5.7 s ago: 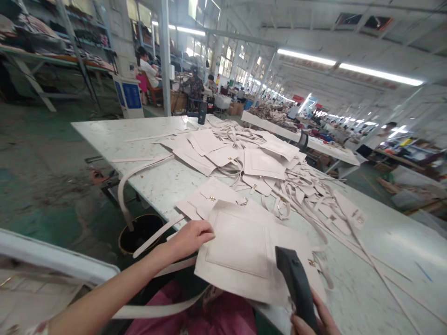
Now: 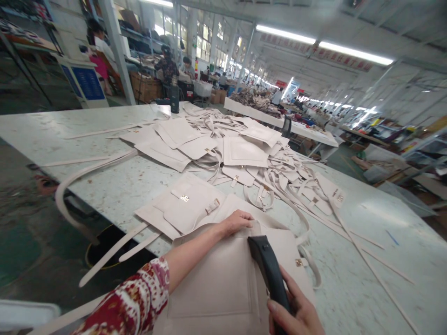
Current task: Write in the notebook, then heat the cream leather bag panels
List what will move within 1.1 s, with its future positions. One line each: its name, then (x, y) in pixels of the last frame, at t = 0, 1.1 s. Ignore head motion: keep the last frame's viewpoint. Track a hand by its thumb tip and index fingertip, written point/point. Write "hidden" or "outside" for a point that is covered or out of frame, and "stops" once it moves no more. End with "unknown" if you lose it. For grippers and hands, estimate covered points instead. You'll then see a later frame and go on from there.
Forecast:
black handheld heating tool with hose: (272, 274) (296, 263)
right hand: (271, 298)/(275, 268) (300, 275)/(289, 255)

